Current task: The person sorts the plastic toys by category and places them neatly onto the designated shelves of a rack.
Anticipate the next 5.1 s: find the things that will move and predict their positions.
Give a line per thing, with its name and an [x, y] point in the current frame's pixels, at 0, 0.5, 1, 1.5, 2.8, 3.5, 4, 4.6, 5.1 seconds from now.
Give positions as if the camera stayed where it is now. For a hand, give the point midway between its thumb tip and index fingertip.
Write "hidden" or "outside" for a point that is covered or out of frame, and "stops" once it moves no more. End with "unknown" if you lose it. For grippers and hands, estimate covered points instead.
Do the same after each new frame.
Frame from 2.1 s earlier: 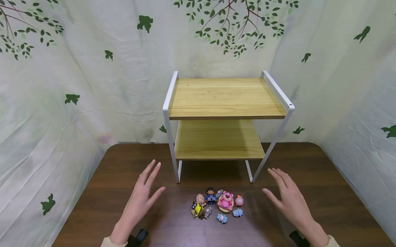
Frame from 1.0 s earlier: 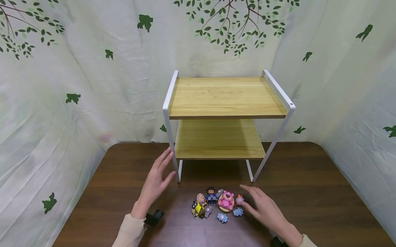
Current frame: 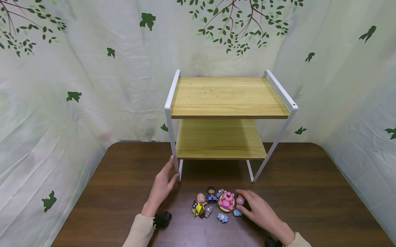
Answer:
small pink rubber duck: [240, 200] [240, 201] [241, 197] [239, 192] [230, 181] [223, 174] [217, 168] [209, 162] [201, 157]
right hand: [230, 199] [232, 199] [233, 197] [232, 192] [222, 182] [214, 173] [208, 167] [200, 161] [193, 155]

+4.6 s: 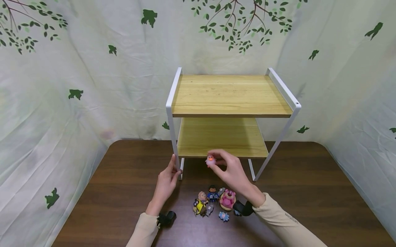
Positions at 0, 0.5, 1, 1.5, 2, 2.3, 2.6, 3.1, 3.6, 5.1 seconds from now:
small pink rubber duck: [210, 161] [202, 156] [197, 150] [192, 147] [187, 146] stops
right hand: [202, 159] [194, 154] [188, 150] [182, 146] [179, 144] [179, 143] [179, 143] [179, 144] [190, 145] [210, 166]

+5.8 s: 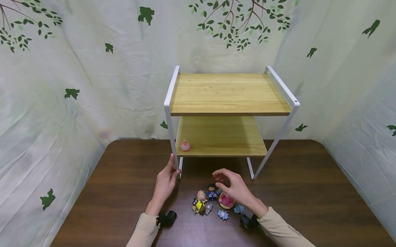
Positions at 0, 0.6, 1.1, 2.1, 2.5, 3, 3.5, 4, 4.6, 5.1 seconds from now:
dark-haired toy figure in blue: [212, 193] [212, 193] [212, 193] [213, 188] [212, 185] [212, 181] [212, 178] [210, 174] [207, 168] [206, 162]
right hand: [208, 180] [206, 189] [205, 191] [206, 187] [205, 184] [206, 180] [205, 177] [203, 172] [201, 167] [200, 162]

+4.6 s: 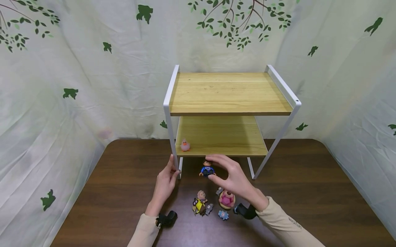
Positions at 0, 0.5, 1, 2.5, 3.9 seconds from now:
dark-haired toy figure in blue: [207, 169] [206, 163] [205, 158] [202, 148] [200, 143]
right hand: [201, 168] [200, 163] [200, 156] [196, 147] [194, 141]

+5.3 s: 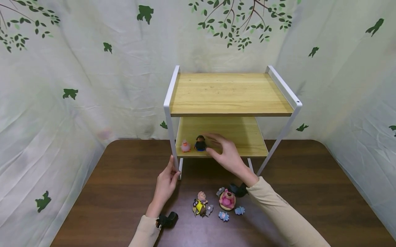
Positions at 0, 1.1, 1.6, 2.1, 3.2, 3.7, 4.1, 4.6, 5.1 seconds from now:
right hand: [200, 142] [215, 154] [212, 164] [203, 177] [194, 202] [192, 205] [191, 205] [190, 206] [191, 201]

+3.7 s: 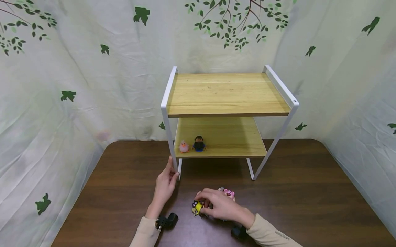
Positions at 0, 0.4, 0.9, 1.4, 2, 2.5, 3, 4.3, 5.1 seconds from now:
yellow and brown cartoon figurine: [197, 208] [197, 208] [197, 209] [197, 203] [199, 197] [202, 192] [206, 186] [212, 170] [217, 160]
right hand: [191, 206] [190, 206] [189, 207] [190, 201] [192, 196] [196, 192] [200, 185] [207, 171] [212, 161]

